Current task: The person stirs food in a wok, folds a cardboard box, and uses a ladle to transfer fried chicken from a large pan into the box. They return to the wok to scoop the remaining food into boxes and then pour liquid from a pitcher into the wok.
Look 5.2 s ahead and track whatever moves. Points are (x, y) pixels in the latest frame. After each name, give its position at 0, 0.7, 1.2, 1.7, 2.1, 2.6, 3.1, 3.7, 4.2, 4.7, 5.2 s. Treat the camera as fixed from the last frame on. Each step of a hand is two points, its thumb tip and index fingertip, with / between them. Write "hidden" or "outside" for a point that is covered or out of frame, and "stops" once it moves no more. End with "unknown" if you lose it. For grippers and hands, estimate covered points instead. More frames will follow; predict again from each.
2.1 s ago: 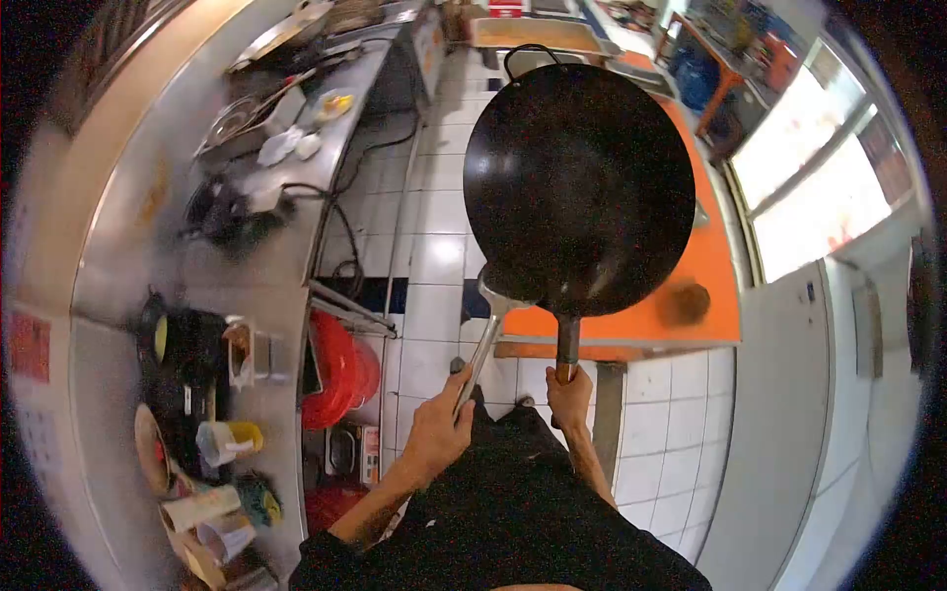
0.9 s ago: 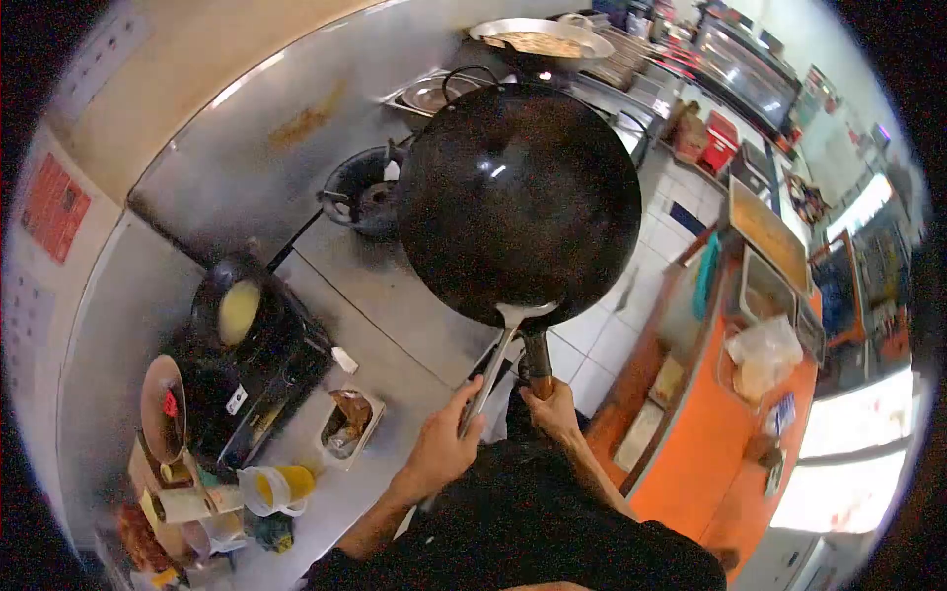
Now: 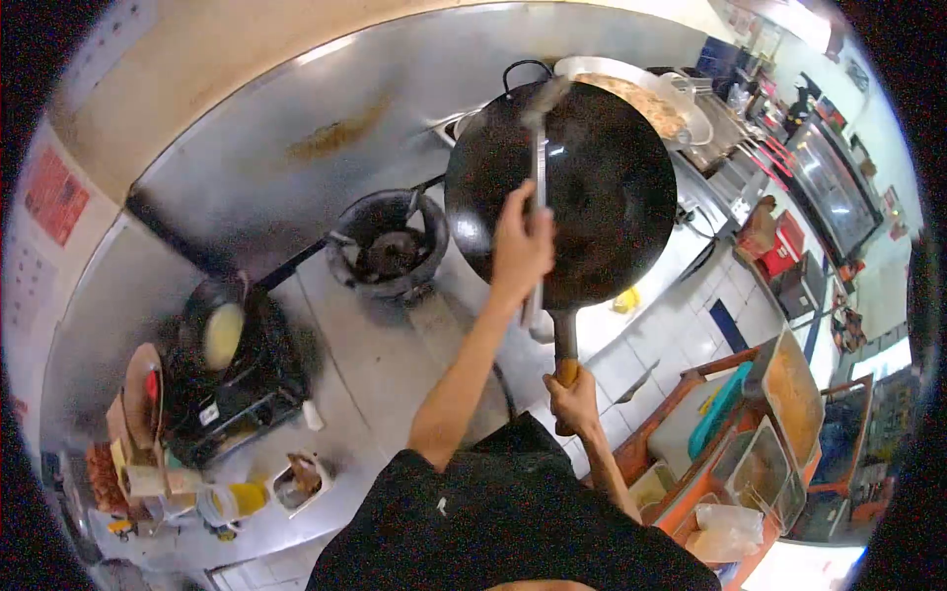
black wok with wooden handle: (561, 198) (595, 90) (585, 94) (595, 86) (607, 85) (606, 85) (613, 85) (550, 90) (390, 185) (367, 232) (395, 221)
long metal spatula: (539, 177) (543, 172) (539, 179) (536, 174) (550, 180) (531, 171) (616, 75) (462, 273) (360, 442) (361, 427) (387, 410)
left hand: (544, 219)/(534, 196) (539, 196)/(540, 168) (533, 192)/(535, 174) (529, 189)/(532, 168) (550, 188)/(549, 175) (532, 187)/(533, 172) (638, 95)/(624, 83) (470, 324)/(455, 297) (404, 474)/(408, 466) (391, 463)/(407, 455) (407, 423)/(425, 423)
right hand: (547, 376)/(558, 377) (635, 229)/(644, 222) (655, 203)/(662, 196) (644, 203)/(648, 198) (649, 202)/(654, 199) (651, 207)/(655, 201) (641, 219)/(646, 214) (596, 241)/(602, 239) (466, 315)/(475, 311) (416, 337)/(427, 337) (469, 343)/(457, 369)

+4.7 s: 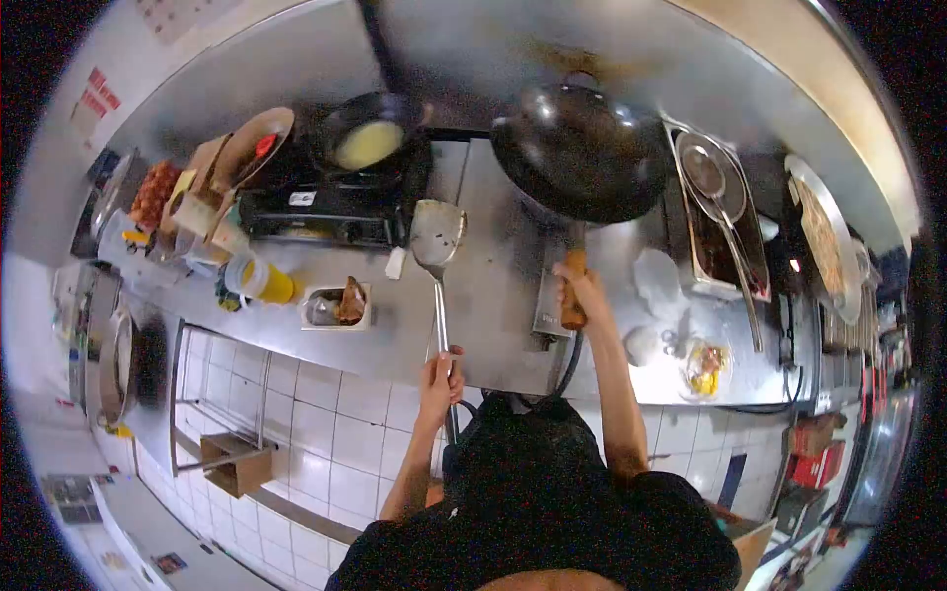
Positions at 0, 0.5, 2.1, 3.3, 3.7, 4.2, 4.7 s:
black wok with wooden handle: (580, 155) (609, 165) (620, 166) (607, 160) (590, 159) (595, 157) (603, 165)
long metal spatula: (440, 303) (467, 307) (467, 293) stops
small black burner knob: (543, 344) hidden hidden hidden (544, 351) (544, 355) (563, 345)
left hand: (445, 351)/(461, 355) (480, 330)/(491, 342) (550, 351)/(553, 345) (539, 342)/(547, 348) (540, 343)/(550, 347) (543, 345)/(554, 358) (583, 295)/(604, 300)
right hand: (557, 267)/(562, 275) (590, 308)/(563, 320) (579, 275)/(569, 290) (598, 283)/(580, 297) (588, 281)/(566, 288) (596, 317)/(582, 321) (581, 352)/(578, 361)

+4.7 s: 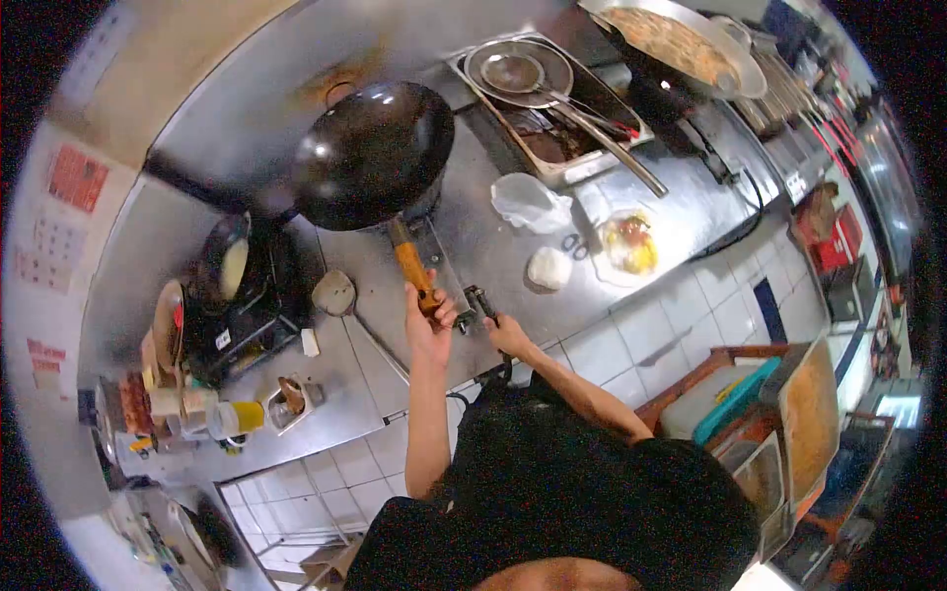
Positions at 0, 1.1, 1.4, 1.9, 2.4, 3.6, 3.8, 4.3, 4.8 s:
black-handled scissors: (576, 245) (576, 245) (576, 245) (576, 245) (576, 245) (580, 244) (578, 244) (602, 233) (614, 233)
clear plastic bag of chopped vegetables: (629, 244) (639, 239) (626, 241) (629, 245) (641, 234) (644, 235) stops
left hand: (408, 285)/(434, 274) (527, 337)/(530, 333) (546, 335)/(551, 332) (540, 312)/(545, 308) (620, 247)/(619, 236) (584, 243)/(576, 230) (585, 244)/(575, 234) (598, 243)/(600, 220) (614, 240)/(616, 217)
right hand: (483, 318)/(491, 326) (633, 258)/(639, 259) (631, 246)/(636, 247) (649, 223)/(653, 212) (657, 218)/(654, 208) (660, 224)/(646, 227) (654, 226)/(644, 227) (642, 225)/(636, 227) (649, 221)/(644, 224)

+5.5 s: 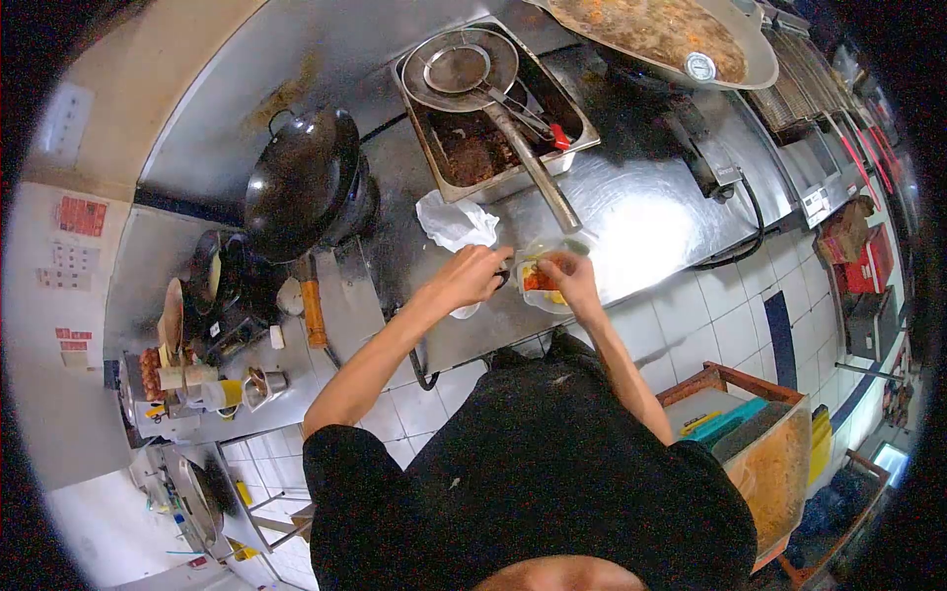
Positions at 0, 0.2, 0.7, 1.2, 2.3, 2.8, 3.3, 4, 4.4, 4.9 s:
black-handled scissors: (506, 270) (504, 267) (507, 269) (509, 259) (490, 265) (475, 262) stops
left hand: (498, 278)/(509, 251) (493, 280)/(504, 254) (497, 276)/(508, 251) (504, 265)/(513, 239) (487, 266)/(480, 250) (507, 269)/(499, 256) (497, 270)/(495, 258) (458, 321)/(454, 318) (353, 463)/(343, 456) (314, 523)/(317, 520)
right hand: (543, 262)/(541, 262) (544, 261)/(542, 261) (538, 260)/(538, 259) (532, 248)/(530, 247) (549, 230)/(552, 232) (564, 241)/(566, 236) (522, 240)/(520, 228) (501, 242)/(499, 235) (361, 449)/(359, 445) (308, 528)/(307, 524)

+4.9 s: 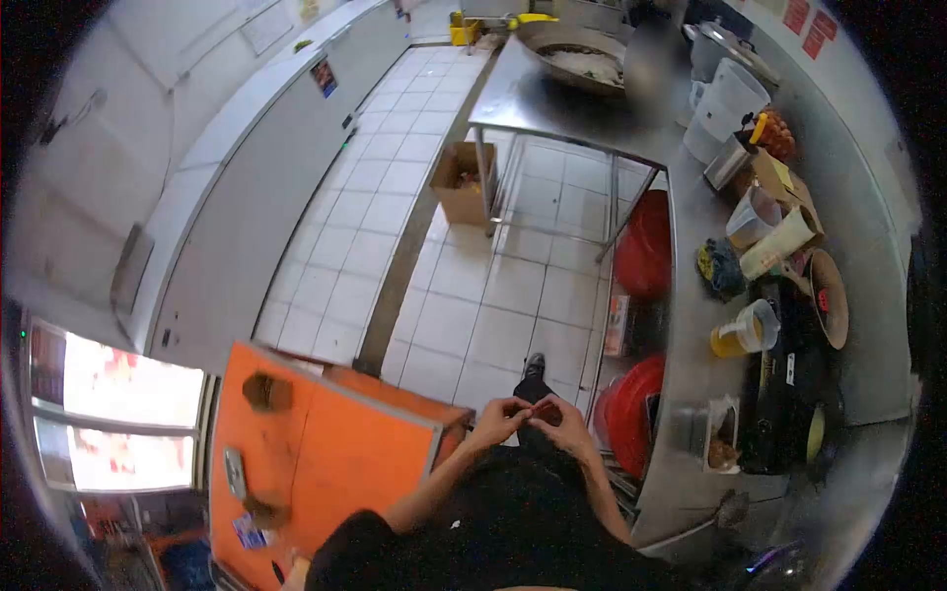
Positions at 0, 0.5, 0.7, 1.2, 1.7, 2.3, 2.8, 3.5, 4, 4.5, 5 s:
black wok with wooden handle: (792, 570) (792, 570) (792, 570) (792, 570) (792, 570) (792, 570) outside (757, 590) outside outside outside
left hand: (532, 413)/(532, 411) (421, 325)/(424, 333) (408, 267)/(407, 273) (463, 136)/(462, 141) (558, 293)/(555, 293) (571, 361)/(570, 359) (603, 403)/(601, 402) (585, 463)/(583, 462) (637, 532)/(637, 529) (658, 555)/(662, 545) (659, 540)/(663, 525)
right hand: (533, 418)/(538, 409) (553, 229)/(556, 227) (592, 299)/(592, 304) (517, 338)/(515, 342) (484, 379)/(483, 384) outside outside (704, 587)/(701, 590) outside outside outside

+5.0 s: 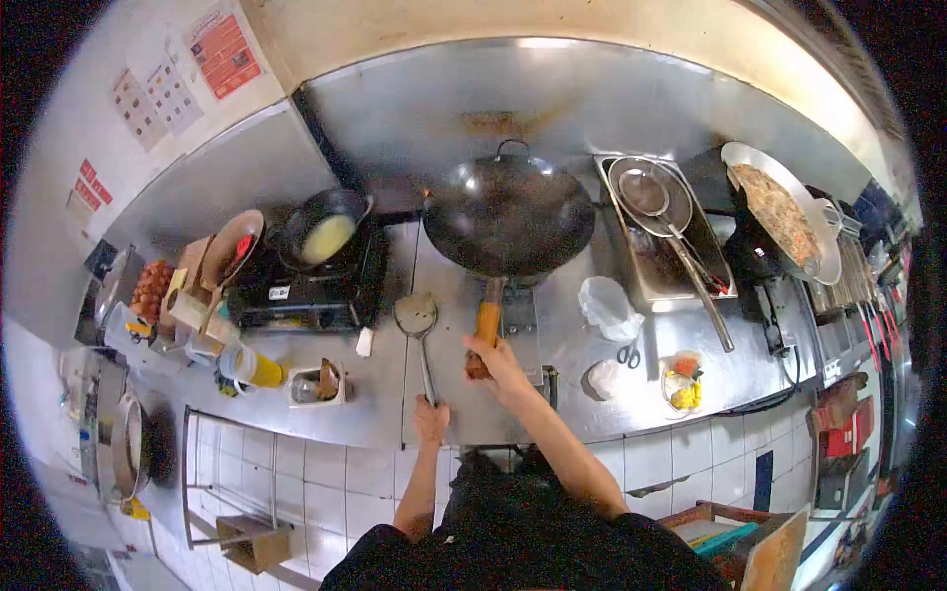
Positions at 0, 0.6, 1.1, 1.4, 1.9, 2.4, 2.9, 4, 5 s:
long metal spatula: (423, 355) (428, 362) (418, 356) (396, 273) (405, 231) (513, 201) (472, 242) (491, 143) (464, 181)
left hand: (441, 399)/(428, 398) (442, 398)/(441, 407) (429, 396)/(433, 403) (402, 342)/(386, 320) (373, 244)/(392, 225) (508, 237)/(507, 214) (462, 255)/(477, 235) (492, 191)/(488, 163) (452, 243)/(455, 208)
right hand: (468, 338)/(473, 344) (495, 331)/(505, 336) (495, 334)/(501, 338) (493, 337)/(498, 338) (515, 336)/(522, 338) (515, 336)/(520, 340) (528, 337)/(533, 338) (513, 335)/(516, 339) (506, 336)/(509, 339)

